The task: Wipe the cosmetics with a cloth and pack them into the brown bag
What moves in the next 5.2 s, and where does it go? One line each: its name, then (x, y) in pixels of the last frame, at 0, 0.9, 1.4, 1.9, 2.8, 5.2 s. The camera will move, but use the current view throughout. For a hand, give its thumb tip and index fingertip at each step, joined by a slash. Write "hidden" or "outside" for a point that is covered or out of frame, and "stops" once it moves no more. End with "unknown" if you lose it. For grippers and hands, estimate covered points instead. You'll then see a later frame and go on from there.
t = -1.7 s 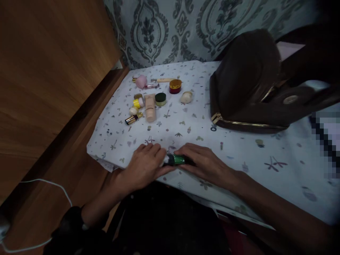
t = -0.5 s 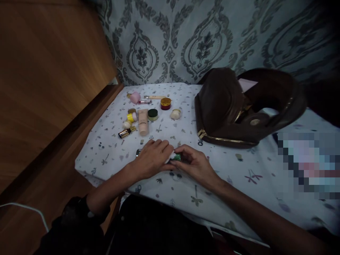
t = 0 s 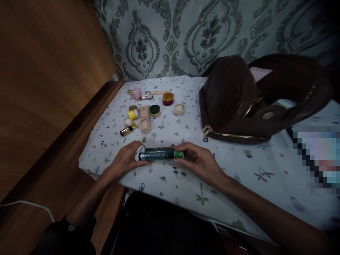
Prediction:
dark green tube with green cap: (160, 154) (167, 147) (174, 130) (197, 127) outside (266, 90)
small white cloth: (139, 153) (147, 134) hidden hidden (226, 156) (220, 161)
left hand: (151, 162)/(145, 151) (154, 129)/(156, 126) (174, 128)/(173, 126) (219, 140)/(204, 138) (235, 159)/(234, 161) (222, 163)/(229, 163)
right hand: (173, 158)/(174, 151) (181, 150)/(178, 157) (188, 144)/(180, 144) (231, 142)/(225, 129) outside (284, 64)/(272, 62)

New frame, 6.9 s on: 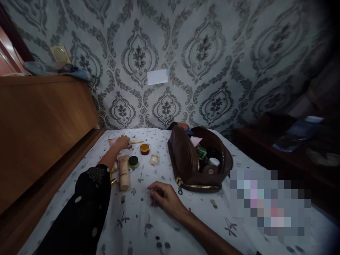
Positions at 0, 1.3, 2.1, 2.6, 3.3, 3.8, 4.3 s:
small white cloth: hidden (114, 196) (142, 211) (157, 211) (132, 199) (131, 206) (131, 210)
slim beige tube with silver cap: (135, 142) (144, 211) (145, 215) (140, 209) (139, 209) (141, 206) (143, 207)
right hand: (150, 192)/(147, 191) (156, 226)/(153, 218) (158, 224)/(153, 220) (159, 228)/(154, 197) (158, 225)/(154, 221) (163, 213)/(154, 211) (164, 208)/(158, 208)

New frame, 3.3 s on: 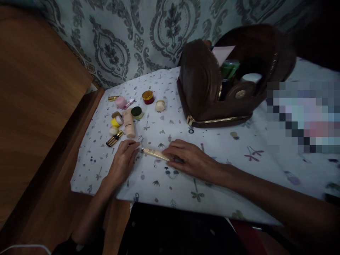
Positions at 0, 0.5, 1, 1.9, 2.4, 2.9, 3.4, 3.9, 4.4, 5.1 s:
small white cloth: (139, 145) (139, 150) (140, 152) (148, 147) (154, 143) (152, 155) (162, 152) (162, 163) (141, 163) (160, 153)
slim beige tube with silver cap: (155, 153) (155, 151) (157, 152) (160, 153) (158, 150) (160, 157) (159, 160) (156, 160) (152, 160) (158, 160)
left hand: (138, 150)/(142, 144) (139, 150)/(141, 147) (145, 155)/(143, 152) unknown
right hand: (166, 160)/(162, 158) (170, 150)/(161, 150) (170, 146)/(164, 148) (166, 165)/(165, 163) (167, 161)/(169, 160) (169, 159)/(165, 156) (169, 162)/(166, 160) (168, 164)/(166, 161) (168, 162)/(166, 161) (169, 163)/(168, 163)

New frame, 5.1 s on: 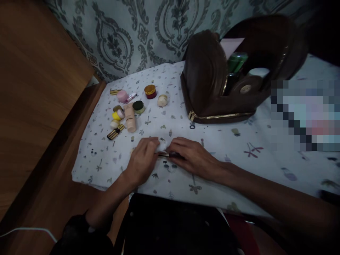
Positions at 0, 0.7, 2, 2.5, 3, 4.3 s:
small white cloth: (160, 147) (159, 152) (163, 153) (136, 152) (129, 150) (134, 154)
slim beige tube with silver cap: (158, 154) (165, 154) (151, 152) (150, 152) (145, 149) (147, 158)
left hand: (158, 150)/(160, 146) (154, 158)/(158, 159) (157, 158)/(163, 157) (132, 157)/(136, 156) (126, 154)/(130, 153) (141, 157)/(137, 155)
right hand: (169, 156)/(168, 156) (168, 156)/(166, 155) (169, 154)/(169, 154) (167, 153)/(166, 152) (161, 149)/(162, 145) (158, 144)/(158, 138)

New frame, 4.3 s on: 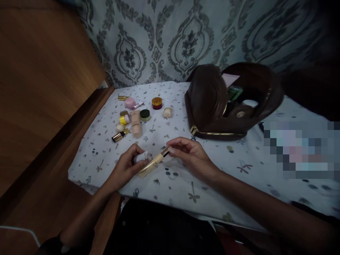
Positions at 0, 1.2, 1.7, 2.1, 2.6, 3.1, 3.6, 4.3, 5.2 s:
small white cloth: (142, 157) (143, 138) (137, 143) (137, 138) (141, 142) (141, 141) (144, 140) (147, 139) (189, 149)
slim beige tube with silver cap: (155, 162) (160, 150) (157, 154) (160, 146) (160, 148) (160, 148) (164, 160) (161, 144) (206, 144)
left hand: (148, 161)/(144, 159) (149, 145)/(147, 126) (149, 147)/(147, 141) (144, 138)/(143, 133) (142, 144)/(144, 130) (146, 141)/(143, 127) (157, 149)/(150, 153) (145, 118)/(152, 126) (207, 153)/(197, 154)
right hand: (167, 150)/(166, 145) (160, 152)/(156, 151) (161, 154)/(154, 157) (162, 150)/(163, 155) (162, 151)/(160, 154) (165, 153)/(157, 150) (163, 153)/(162, 164) (168, 154)/(158, 142) (226, 129)/(222, 138)

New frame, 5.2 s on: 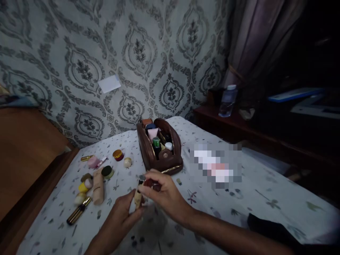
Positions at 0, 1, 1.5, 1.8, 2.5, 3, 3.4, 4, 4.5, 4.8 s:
dark green tube with green cap: (157, 145) (157, 145) (157, 145) (157, 145) (157, 145) (157, 145) (157, 145) (160, 146) (159, 146) (152, 139)
small white cloth: (133, 205) (152, 194) hidden hidden hidden (152, 193) stops
slim beige tube with silver cap: (139, 197) (167, 118) (160, 117) (148, 119) (145, 127) stops
left hand: (146, 203)/(143, 207) (158, 191)/(158, 198) unknown
right hand: (137, 185)/(144, 189) (171, 121)/(175, 128) (158, 115)/(160, 118) (146, 119)/(150, 123) (145, 128)/(147, 129) (145, 128)/(145, 129) (145, 126)/(145, 127) (159, 144)/(158, 143) (160, 144)/(154, 141) (152, 139)/(149, 136)

